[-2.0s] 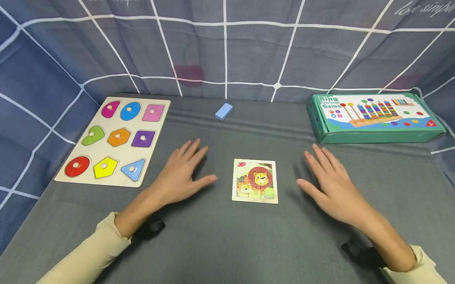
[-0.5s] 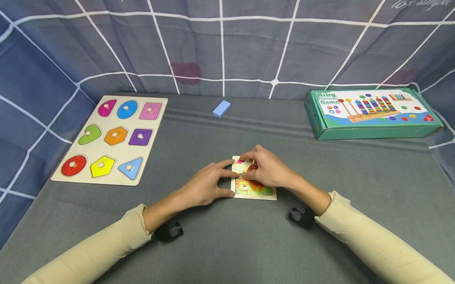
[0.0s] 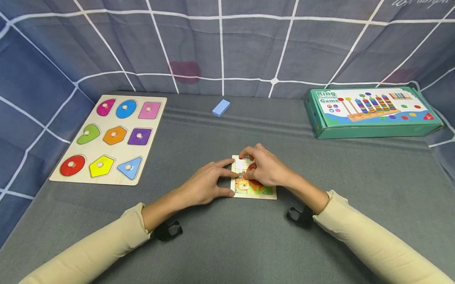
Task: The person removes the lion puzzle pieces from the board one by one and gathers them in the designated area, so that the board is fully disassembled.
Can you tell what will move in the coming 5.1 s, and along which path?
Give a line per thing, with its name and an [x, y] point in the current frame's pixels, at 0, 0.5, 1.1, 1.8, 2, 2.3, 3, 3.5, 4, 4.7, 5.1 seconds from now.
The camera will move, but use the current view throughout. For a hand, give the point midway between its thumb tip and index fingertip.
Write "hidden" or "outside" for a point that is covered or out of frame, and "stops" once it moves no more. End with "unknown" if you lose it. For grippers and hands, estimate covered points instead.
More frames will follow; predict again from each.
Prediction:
puzzle piece with pink butterfly: [242, 163] [241, 163] [242, 163] [241, 163] [243, 162] [248, 162] [271, 159] [288, 162] stops
right hand: [240, 169] [240, 168] [241, 166] [240, 165] [241, 164] [247, 161] [272, 161] [288, 163] [290, 165] [288, 163] [264, 165]

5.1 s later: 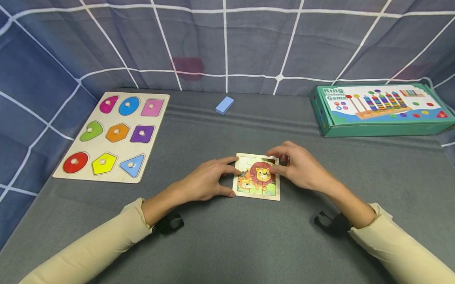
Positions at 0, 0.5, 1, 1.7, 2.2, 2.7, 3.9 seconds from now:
cream puzzle piece with lion mane: [257, 163] [257, 163] [256, 163] [256, 163] [256, 161] [260, 161] [287, 165]
right hand: [268, 164] [249, 168] [249, 169] [252, 165] [253, 161] [256, 160] [286, 165]

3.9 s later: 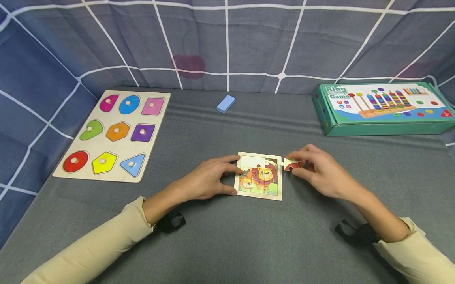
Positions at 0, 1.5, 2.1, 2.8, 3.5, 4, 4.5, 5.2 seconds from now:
cream puzzle piece with lion mane: [290, 164] [313, 165] stops
right hand: [289, 165] [313, 164] [295, 165] [267, 173] [265, 174] [267, 173] [267, 168] [267, 166]

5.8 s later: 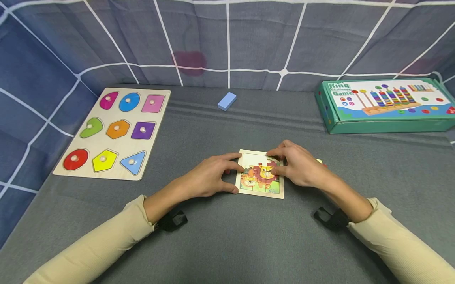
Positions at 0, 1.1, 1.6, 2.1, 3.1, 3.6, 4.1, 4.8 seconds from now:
green and red corner puzzle piece: [273, 163] [280, 164] [294, 164] [314, 166] [336, 168] stops
right hand: [269, 164] [276, 164] [290, 165] [311, 166] [335, 169] [334, 168] [306, 164] [267, 171]

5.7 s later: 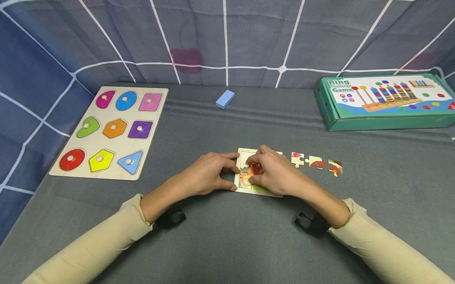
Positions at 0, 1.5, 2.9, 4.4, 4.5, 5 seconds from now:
puzzle piece with orange cub forehead: [246, 170] [247, 169] [270, 177] [298, 177] stops
right hand: [248, 175] [247, 169] [267, 179] [299, 179] stops

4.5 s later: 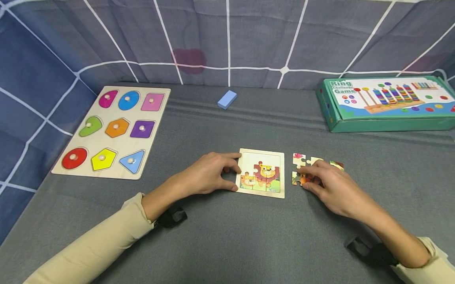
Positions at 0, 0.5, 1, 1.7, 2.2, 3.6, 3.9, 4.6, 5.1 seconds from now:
right hand: [300, 180] [300, 181] [301, 181] [282, 181] [259, 173] [258, 174] [260, 172] [259, 171] [266, 173]

